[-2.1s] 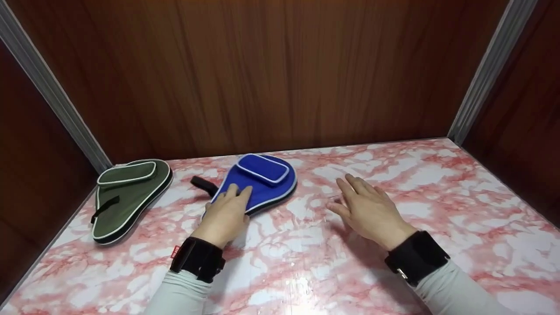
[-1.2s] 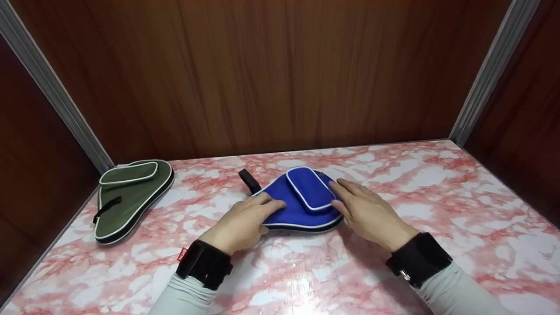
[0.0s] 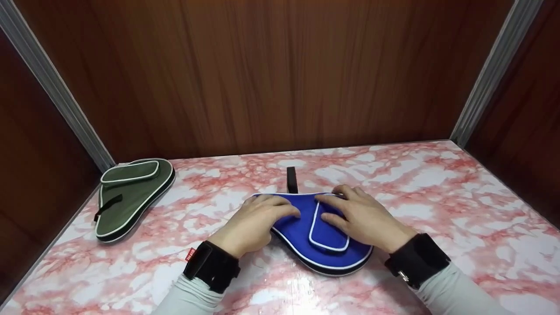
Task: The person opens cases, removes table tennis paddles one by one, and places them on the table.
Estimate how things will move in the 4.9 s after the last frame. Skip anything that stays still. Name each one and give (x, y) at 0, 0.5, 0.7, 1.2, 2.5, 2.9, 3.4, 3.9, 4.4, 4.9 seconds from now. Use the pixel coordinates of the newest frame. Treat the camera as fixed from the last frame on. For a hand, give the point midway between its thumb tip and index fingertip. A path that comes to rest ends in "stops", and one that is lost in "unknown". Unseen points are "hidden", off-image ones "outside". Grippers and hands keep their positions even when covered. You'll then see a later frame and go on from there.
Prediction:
blue paddle case with white trim: (316, 229) (319, 233) (318, 232) (314, 222) (306, 223) (301, 220) stops
left hand: (288, 218) (310, 216) (323, 221) (326, 224) (314, 221) (311, 218) (311, 217) (311, 217) (309, 218) (310, 238)
right hand: (323, 203) (336, 204) (343, 204) (343, 201) (365, 243) (360, 237) (359, 242) (358, 251) (355, 244) (361, 228)

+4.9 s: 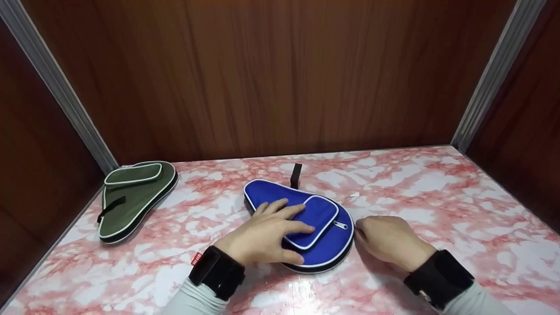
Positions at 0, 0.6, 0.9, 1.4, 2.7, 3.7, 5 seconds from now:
right hand: (362, 232) (362, 234) (363, 238) (361, 242) (358, 245) (364, 235) (366, 245)

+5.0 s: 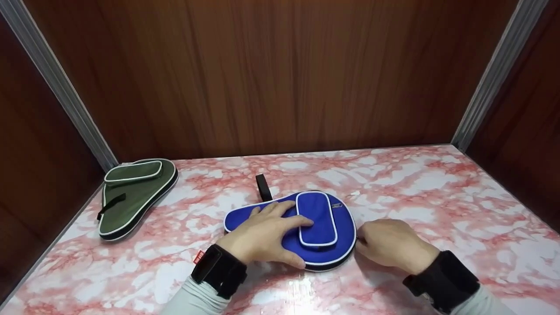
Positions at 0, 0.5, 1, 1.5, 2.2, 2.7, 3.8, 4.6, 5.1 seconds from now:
left hand: (313, 240) (315, 238) (308, 236) (305, 237) (305, 237) (306, 237) (306, 237) (311, 226) (315, 241)
right hand: (367, 243) (367, 245) (365, 242) (366, 237) (367, 244) (366, 247) (359, 255) (356, 247) (368, 234)

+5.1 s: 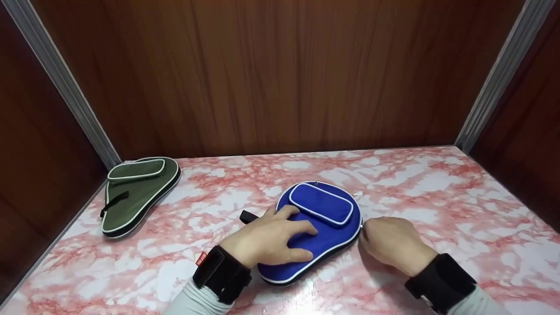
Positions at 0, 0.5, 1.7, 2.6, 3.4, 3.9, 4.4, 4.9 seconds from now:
left hand: (318, 241) (318, 242) (318, 240) (320, 237) (330, 255) stops
right hand: (371, 235) (360, 237) (355, 251) (345, 252) (358, 234) (355, 237) (354, 246) (353, 253)

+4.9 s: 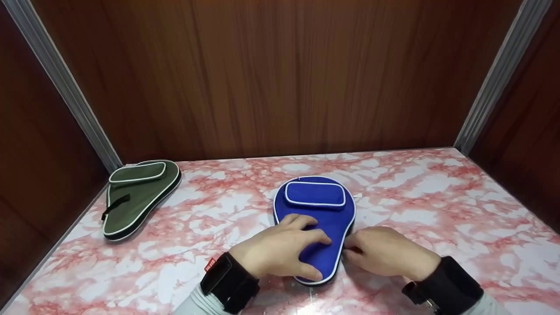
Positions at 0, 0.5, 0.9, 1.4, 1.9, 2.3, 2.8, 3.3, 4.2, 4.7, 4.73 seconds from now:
blue paddle case with white trim: (313, 224) (314, 224) (313, 225) (309, 218) (310, 217) (309, 217) (302, 218) (298, 220) stops
right hand: (353, 255) (353, 262) (352, 259) (358, 241) (362, 248) (366, 257) (367, 244) (372, 246) (353, 269) (335, 272) (334, 272)

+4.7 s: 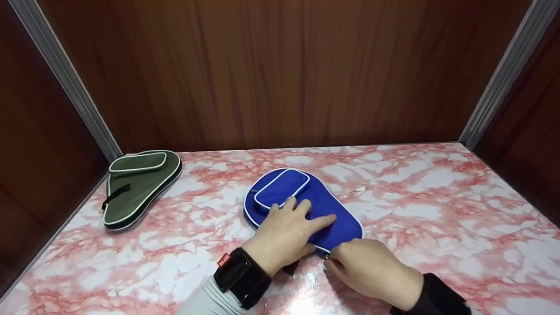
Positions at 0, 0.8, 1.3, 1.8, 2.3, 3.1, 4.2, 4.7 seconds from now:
blue paddle case with white trim: (299, 213) (303, 206) (304, 206) (312, 206) (310, 207) (307, 206) (288, 208) (285, 211)
red table tennis paddle: hidden hidden hidden hidden hidden (336, 196) (312, 195) (312, 196)
left hand: (331, 229) (313, 228) (303, 222) (320, 209) (347, 201) (325, 201) (274, 202) (265, 206)
right hand: (336, 265) (357, 222) (357, 216) (363, 188) (369, 182) (369, 189) (314, 221) (320, 232)

